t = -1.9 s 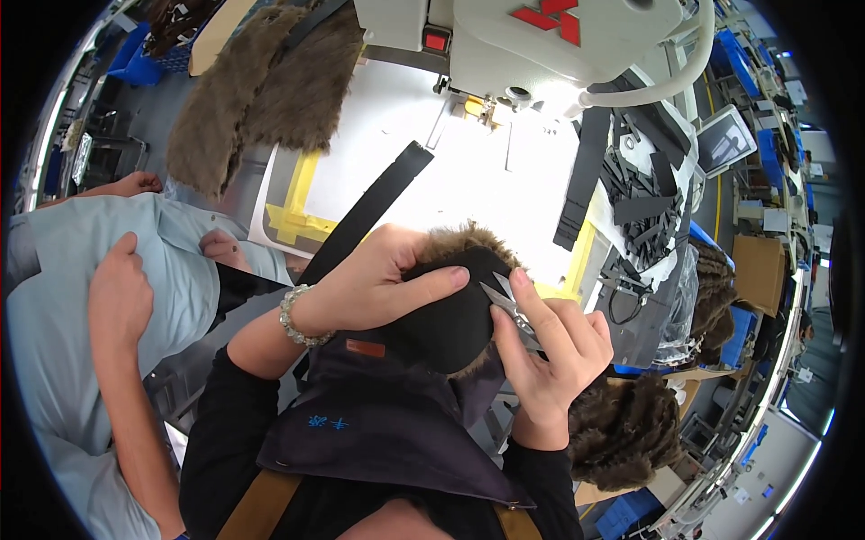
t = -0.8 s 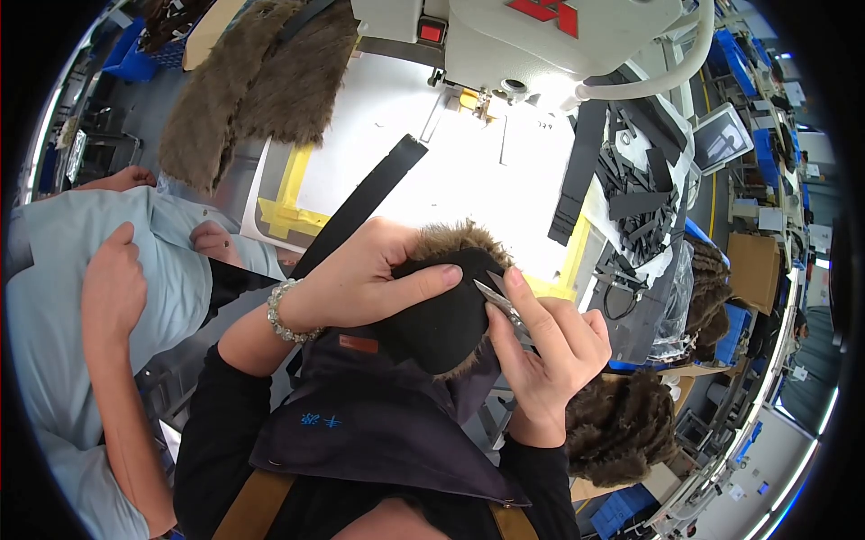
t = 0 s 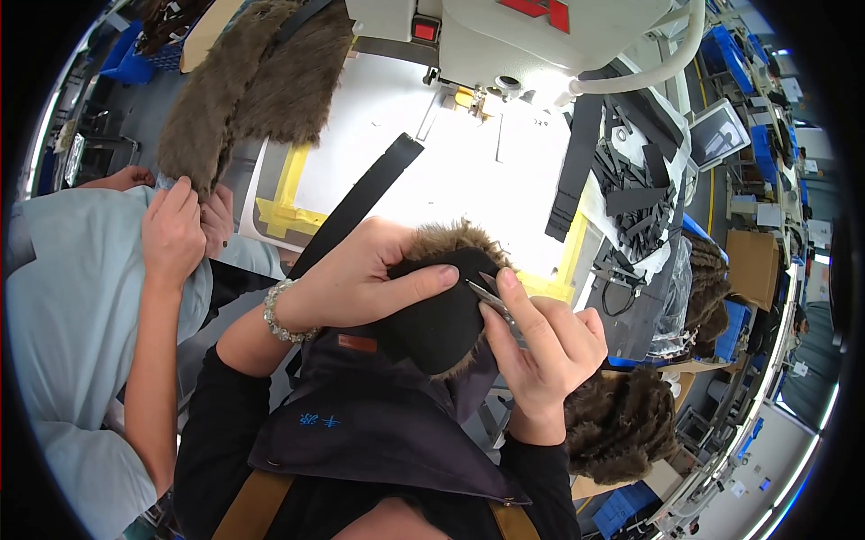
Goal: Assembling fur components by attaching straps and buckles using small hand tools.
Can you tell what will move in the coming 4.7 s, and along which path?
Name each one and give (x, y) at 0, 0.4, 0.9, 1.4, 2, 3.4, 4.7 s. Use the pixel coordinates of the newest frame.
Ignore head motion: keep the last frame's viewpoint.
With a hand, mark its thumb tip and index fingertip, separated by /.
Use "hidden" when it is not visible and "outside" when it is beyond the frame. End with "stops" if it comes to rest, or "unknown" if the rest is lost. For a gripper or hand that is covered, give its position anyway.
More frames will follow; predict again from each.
brown fur piece with black lining and buckle: (441, 302) (440, 305) (440, 308) (440, 307) (451, 301) (470, 280) (477, 279)
metal thread snips: (500, 304) (487, 296) (482, 292) (477, 290) (551, 297) (531, 281) (526, 290)
left hand: (453, 278)/(462, 266) (449, 282)/(457, 271) (450, 284)/(462, 260) (451, 283)/(459, 271) (453, 278)/(469, 259) (451, 286)/(469, 270) (457, 259)/(442, 259)
right hand: (496, 307)/(508, 272) (492, 307)/(497, 278) (500, 314)/(500, 277) (505, 303)/(498, 277) (501, 297)/(531, 254) (487, 270)/(493, 256) (474, 274)/(516, 275)

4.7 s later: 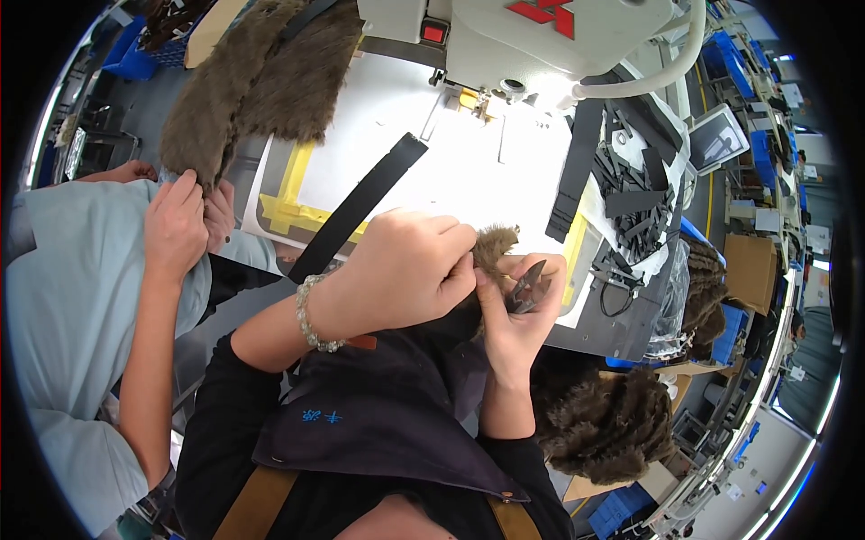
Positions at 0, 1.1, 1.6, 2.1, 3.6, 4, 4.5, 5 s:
brown fur piece with black lining and buckle: (480, 277) (478, 279) (470, 283) (470, 284) (469, 287) (485, 274) (467, 280) (459, 278)
metal thread snips: (527, 289) (547, 293) (525, 309) (500, 303) (519, 305) (554, 287) (534, 286) (519, 282)
left hand: (460, 257)/(446, 256) (448, 281)/(473, 268) (440, 304)/(454, 288) (438, 283)/(445, 281) (442, 278)/(435, 278) (449, 272)/(437, 279) (457, 280)/(463, 257) (446, 266)/(453, 252)
right hand: (476, 272)/(518, 274) (484, 291)/(529, 287) (508, 321)/(540, 265) (491, 319)/(511, 284) (494, 307)/(527, 304) (493, 275)/(531, 282) (478, 279)/(519, 277) (473, 268)/(505, 269)

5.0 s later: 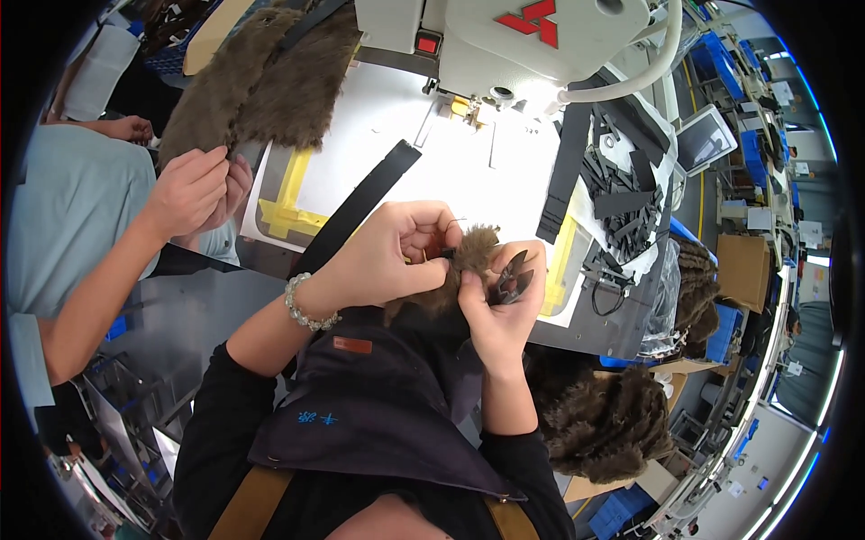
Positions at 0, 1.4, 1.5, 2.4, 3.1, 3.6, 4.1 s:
brown fur piece with black lining and buckle: (453, 278) (461, 285) (462, 281) (455, 292) (461, 293) (464, 297) (438, 329)
metal thread snips: (511, 281) (523, 279) (520, 278) (500, 290) (515, 288) (522, 277) (525, 305)
left hand: (440, 267)/(447, 253) (454, 283)/(471, 257) (452, 280)/(467, 253) (454, 282)/(462, 264) (456, 280)/(466, 279) (456, 286)/(446, 281) (446, 323)/(419, 319)
right hand: (466, 269)/(497, 268) (468, 276)/(505, 254) (463, 278)/(499, 258) (459, 283)/(474, 290) (475, 287)/(482, 298) (482, 285)/(479, 255) (464, 325)/(480, 299)

